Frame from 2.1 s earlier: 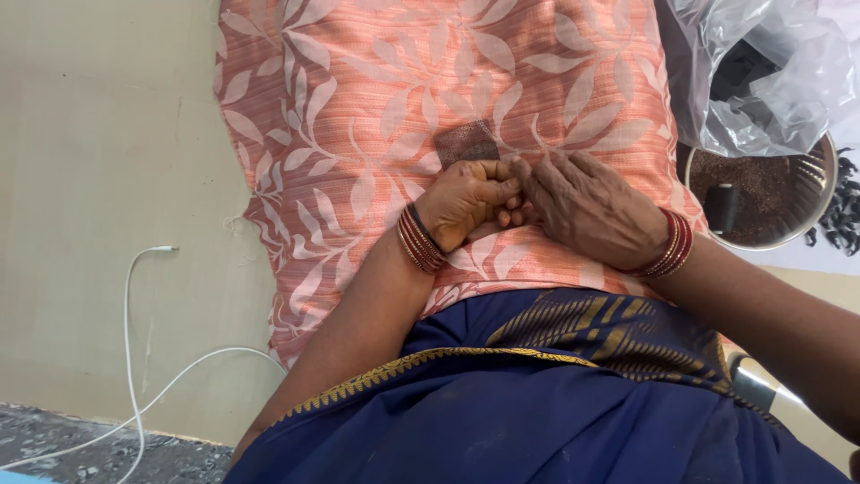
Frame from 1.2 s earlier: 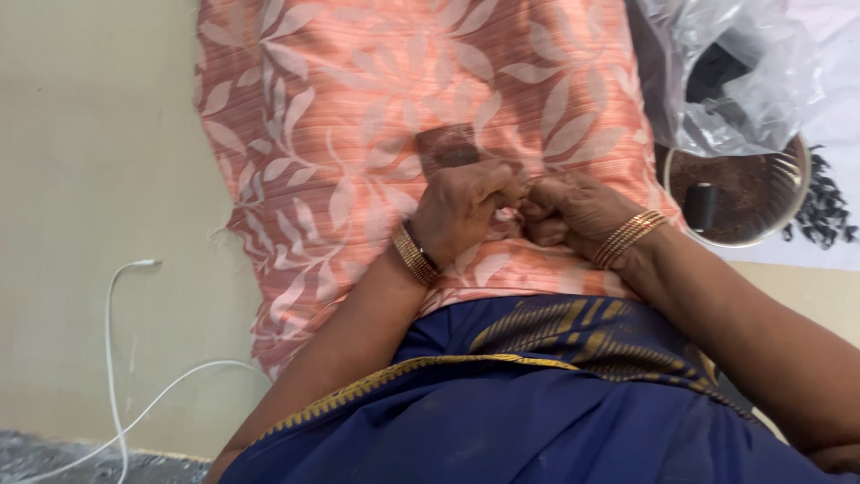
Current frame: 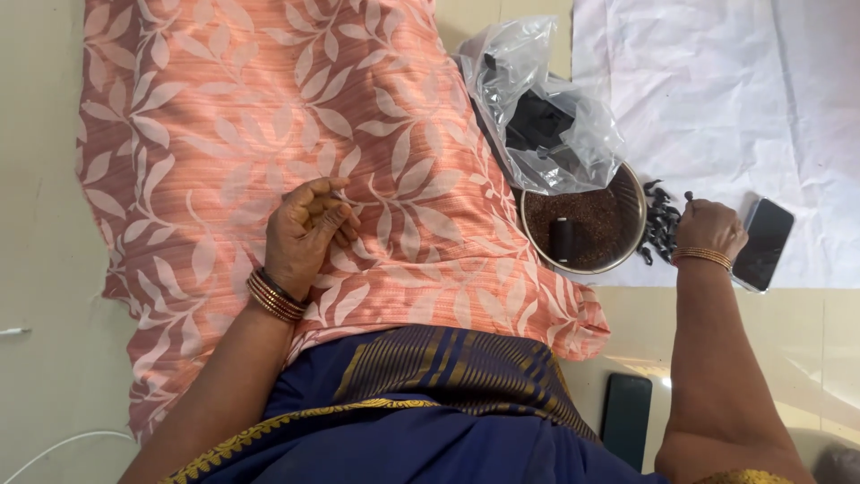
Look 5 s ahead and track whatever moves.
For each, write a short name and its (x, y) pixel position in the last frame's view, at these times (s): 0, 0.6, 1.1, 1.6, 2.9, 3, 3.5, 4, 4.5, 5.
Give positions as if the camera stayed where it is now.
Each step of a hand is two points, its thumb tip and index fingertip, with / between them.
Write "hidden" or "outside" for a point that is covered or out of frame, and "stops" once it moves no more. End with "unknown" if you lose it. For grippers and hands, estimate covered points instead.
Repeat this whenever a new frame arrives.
black mesh square wrapper: (324, 185) (324, 185) (324, 185) (330, 197) (339, 202) (339, 203) (346, 199) (366, 206) stops
left hand: (345, 205)/(347, 184) (337, 193)/(344, 175) (195, 156)/(237, 143) (230, 164)/(256, 155) (338, 195)/(348, 182) (336, 193)/(348, 182) (342, 197)/(355, 185) (353, 214)/(364, 188) (356, 222)/(369, 189) (353, 227)/(371, 189)
right hand: (690, 204)/(691, 209) (612, 151)/(621, 152) (377, 186)/(376, 163) (332, 182)/(326, 153) (560, 193)/(577, 189) (565, 192)/(579, 190) (586, 192)/(599, 194) (609, 174)/(620, 177) (362, 199)/(372, 191) (361, 207)/(376, 201)

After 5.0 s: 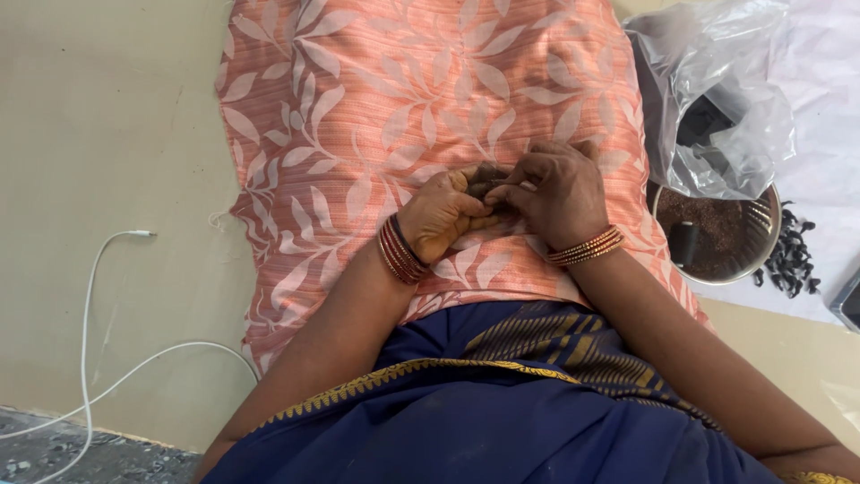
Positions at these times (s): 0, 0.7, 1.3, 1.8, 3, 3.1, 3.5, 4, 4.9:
black mesh square wrapper: (489, 190) (490, 191) (489, 191) (489, 190) (489, 197) (490, 196) (492, 196) (503, 192) (512, 190)
left hand: (486, 211)/(510, 176) (488, 205)/(505, 175) (487, 201)/(506, 174) (485, 202)/(502, 176) (477, 198)/(502, 174) (477, 200)/(501, 176) (480, 205)/(507, 180) (482, 191)/(494, 179) (494, 189)/(502, 180)
right hand: (502, 193)/(518, 190) (509, 183)/(509, 176) (518, 183)/(512, 179) (519, 209)/(514, 193) (515, 201)/(518, 190) (517, 198)/(518, 188) (513, 195)/(517, 178) (522, 192)/(526, 176) (522, 187)/(524, 173)

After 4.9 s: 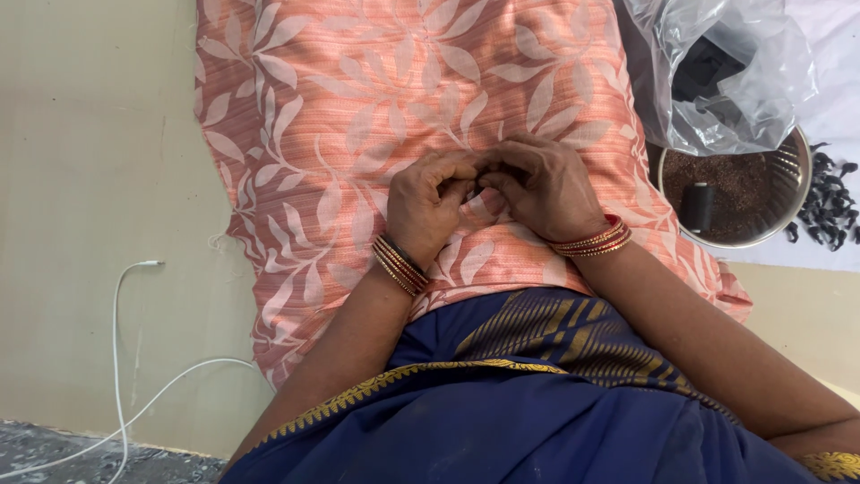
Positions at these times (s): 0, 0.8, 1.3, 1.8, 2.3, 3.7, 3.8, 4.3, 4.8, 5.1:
black mesh square wrapper: (478, 181) (478, 180) (475, 177) (478, 190) (483, 182) (399, 133) (410, 149) (487, 175) (472, 192) (488, 195)
left hand: (465, 182)/(472, 171) (471, 184)/(470, 170) (466, 179)/(466, 169) (471, 190)/(470, 185) (469, 182)/(476, 173) (401, 148)/(402, 137) (408, 156)/(409, 144) (477, 184)/(485, 176) (482, 198)/(479, 190) (480, 198)/(481, 192)
right hand: (487, 177)/(487, 163) (486, 181)/(481, 171) (492, 177)/(491, 148) (499, 193)/(467, 173) (493, 181)/(490, 171) (463, 208)/(468, 195) (532, 204)/(540, 181) (654, 182)/(652, 153) (500, 230)/(476, 186) (503, 220)/(497, 187)

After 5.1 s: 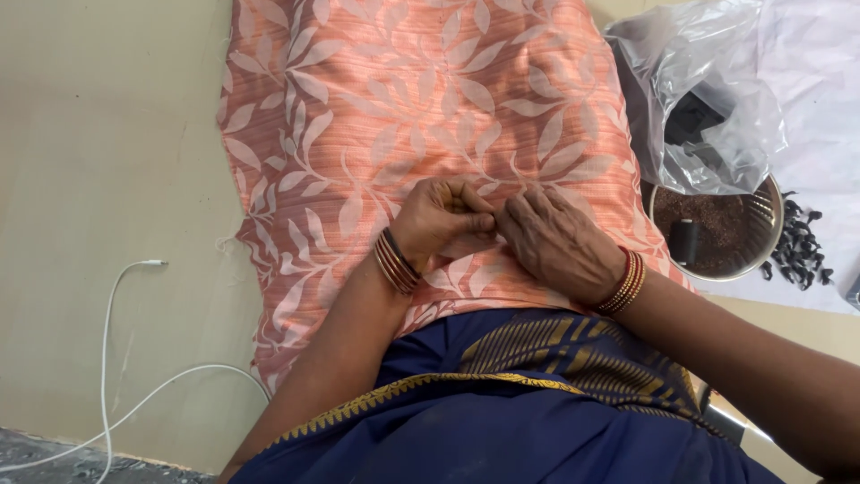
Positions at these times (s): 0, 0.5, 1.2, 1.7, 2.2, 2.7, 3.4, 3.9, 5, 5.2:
black mesh square wrapper: (496, 215) (503, 216) (493, 220) (510, 217) (487, 208) (490, 218) (507, 210) (496, 205) (528, 226) (557, 218)
left hand: (488, 218)/(489, 212) (490, 215)/(494, 210) (490, 218)/(481, 200) (513, 239)/(512, 202) (485, 210)/(491, 209) (487, 218)/(486, 208) (500, 209)/(501, 193) (487, 204)/(464, 179) (512, 237)/(518, 222) (514, 245)/(526, 222)
right hand: (509, 240)/(505, 208) (520, 205)/(517, 223) (511, 239)/(503, 211) (518, 212)/(521, 228) (517, 211)/(510, 210) (510, 247)/(498, 216) (512, 202)/(519, 220) (518, 205)/(517, 202) (512, 199)/(505, 217) (514, 207)/(505, 216)

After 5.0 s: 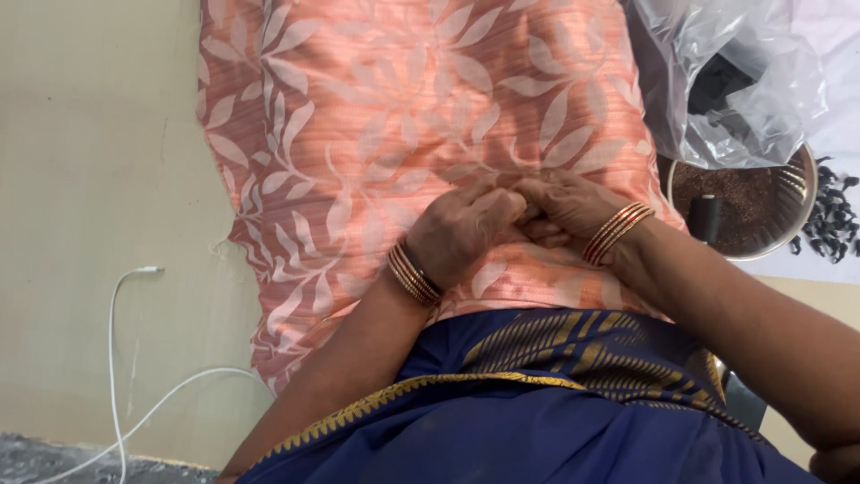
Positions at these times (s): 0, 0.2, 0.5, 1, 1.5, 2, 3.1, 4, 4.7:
black mesh square wrapper: (528, 208) (559, 198) (602, 184) outside hidden hidden hidden hidden hidden
black mesh square wrapper: hidden hidden hidden hidden hidden hidden (678, 130) (556, 194) (554, 200)
left hand: (510, 222)/(515, 206) (513, 230)/(524, 205) (524, 207)/(541, 173) (494, 201)/(489, 175) (491, 196)/(483, 175) (485, 194)/(477, 179) (495, 194)/(492, 180) (563, 207)/(560, 182) (546, 205)/(540, 197)
right hand: (511, 180)/(504, 200) (514, 187)/(505, 197) (630, 183)/(617, 200) outside outside (665, 114)/(673, 102) (701, 131)/(677, 128) (562, 203)/(567, 193) (584, 190)/(585, 181)

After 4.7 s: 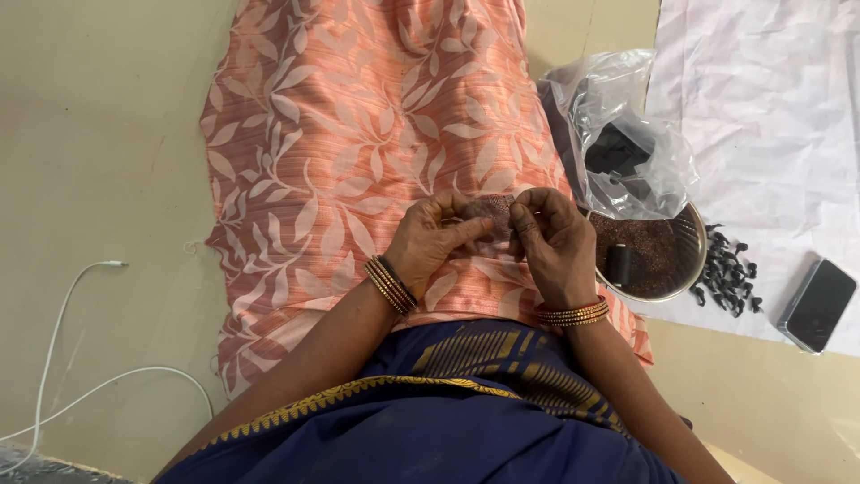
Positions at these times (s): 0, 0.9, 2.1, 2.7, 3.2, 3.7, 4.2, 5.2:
black mesh square wrapper: (489, 219) (447, 207) (444, 208) (453, 214) (440, 209) (443, 211) (451, 212) (460, 220)
left hand: (483, 223)/(479, 218) (455, 207)/(462, 196) (446, 209)/(457, 191) (449, 219)/(460, 193) (448, 213)/(459, 191) (447, 217)/(459, 192) (447, 216)/(463, 195) (456, 225)/(471, 207)
right hand: (512, 211)/(514, 205) (630, 239)/(633, 243) (655, 229)/(669, 232) (458, 202)/(467, 198) (446, 206)/(455, 206) (452, 204)/(459, 199) (488, 203)/(482, 192) (655, 226)/(668, 223)

